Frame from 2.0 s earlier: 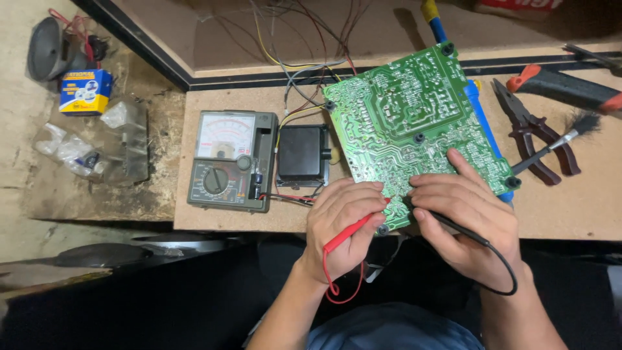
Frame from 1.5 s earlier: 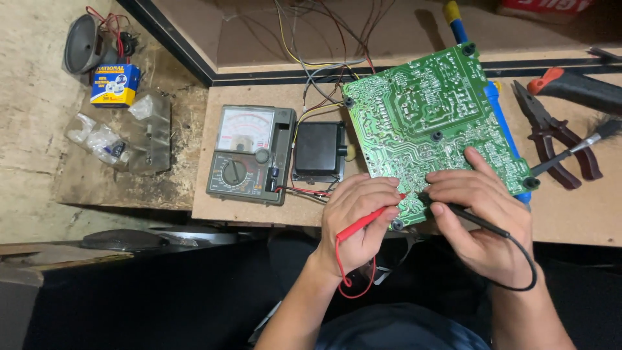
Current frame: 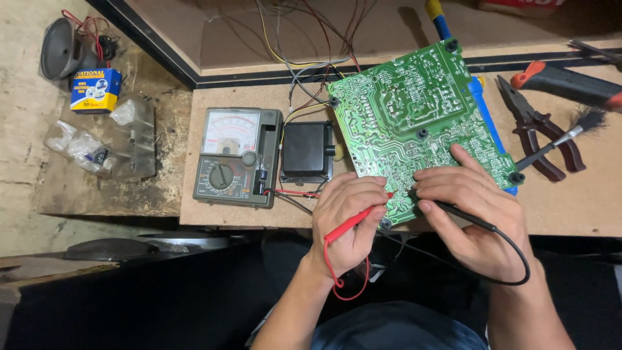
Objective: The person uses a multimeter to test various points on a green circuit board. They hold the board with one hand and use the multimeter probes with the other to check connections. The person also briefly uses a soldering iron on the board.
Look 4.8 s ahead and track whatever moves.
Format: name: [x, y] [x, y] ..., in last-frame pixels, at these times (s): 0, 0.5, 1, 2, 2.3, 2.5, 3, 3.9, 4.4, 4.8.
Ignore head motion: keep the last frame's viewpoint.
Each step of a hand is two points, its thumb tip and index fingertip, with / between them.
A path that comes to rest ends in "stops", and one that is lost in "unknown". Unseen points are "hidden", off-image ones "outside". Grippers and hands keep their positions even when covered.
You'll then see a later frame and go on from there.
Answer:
red multimeter probe: [358, 218] [362, 218] [365, 211] [371, 199] [374, 196] [375, 194] [378, 191] [380, 192] [379, 190] [369, 188]
left hand: [382, 207]/[387, 199] [387, 206]/[388, 199] [391, 199]/[391, 198] [397, 189]/[394, 194] [398, 188]/[396, 192] [400, 188]/[395, 193] [399, 186]/[395, 191] [400, 187]/[395, 192] [399, 186]/[397, 191] [393, 187]/[390, 189]

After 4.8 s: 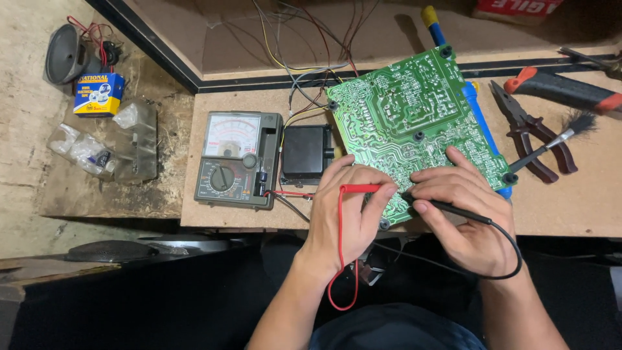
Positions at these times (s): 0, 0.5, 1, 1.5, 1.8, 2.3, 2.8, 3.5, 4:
red multimeter probe: [366, 188] [369, 192] [370, 193] [353, 199] [347, 209] stops
black multimeter probe: [447, 208] [446, 207] [446, 207] [448, 205] [448, 205] [447, 202] [447, 203] [441, 198] [438, 196]
left hand: [390, 185]/[387, 189] [391, 187]/[387, 191] [393, 187]/[389, 192] [376, 191]/[381, 190] [369, 199]/[374, 190] [363, 193]/[370, 183] stops
right hand: [414, 202]/[414, 200] [413, 201]/[413, 202] [412, 201]/[412, 202] [418, 198]/[415, 195] [418, 199]/[416, 200] [418, 198]/[413, 197] [417, 196]/[412, 193] [410, 188]/[410, 186] [410, 184]/[406, 180]

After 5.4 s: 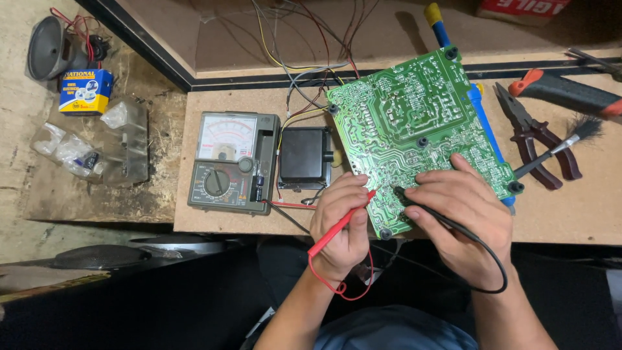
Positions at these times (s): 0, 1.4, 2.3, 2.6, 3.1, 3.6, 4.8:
red multimeter probe: [341, 224] [345, 223] [345, 222] [346, 221] [345, 221] [348, 215] [350, 187]
left hand: [360, 213]/[363, 196] [367, 213]/[369, 198] [367, 212]/[369, 197] [367, 210]/[369, 196] [367, 210]/[369, 196] [373, 203]/[373, 194] [376, 182]/[374, 182]

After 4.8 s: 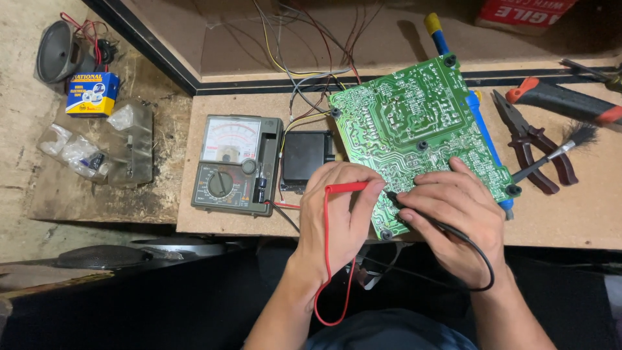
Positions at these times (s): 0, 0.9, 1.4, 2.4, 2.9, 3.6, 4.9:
red multimeter probe: [353, 187] [363, 184] [363, 183] [345, 205] stops
black multimeter probe: [428, 217] [428, 217] [428, 217] [448, 217] [464, 217] [458, 217] [470, 231]
left hand: [378, 181]/[376, 182] [384, 182]/[379, 185] [384, 181]/[379, 185] [371, 195]/[373, 187] stops
right hand: [401, 209]/[400, 202] [400, 210]/[400, 201] [400, 210]/[400, 201] [425, 208]/[420, 201] [444, 205]/[435, 200] [436, 203]/[429, 201] [442, 214]/[436, 218]

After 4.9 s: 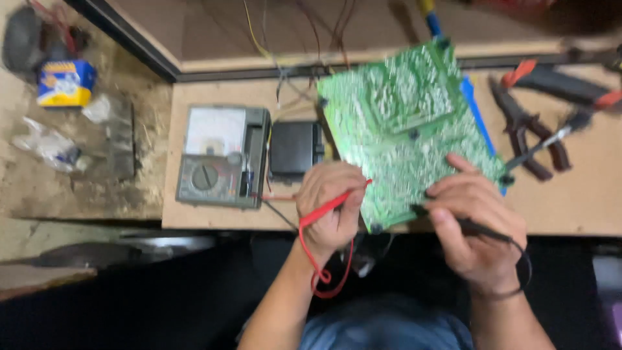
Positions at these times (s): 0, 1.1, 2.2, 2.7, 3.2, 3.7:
black multimeter probe: [463, 224] [487, 182] [488, 183] [491, 182] [491, 181] [507, 182]
left hand: [358, 191]/[363, 184] [359, 186]/[362, 176] [359, 187]/[362, 178] [361, 186]/[363, 176] [362, 188]/[364, 177] [371, 192]/[372, 180]
right hand: [434, 207]/[428, 210] [471, 178]/[466, 160] [474, 180]/[466, 162] [477, 180]/[467, 159] [478, 179]/[468, 159] [494, 178]/[509, 135]

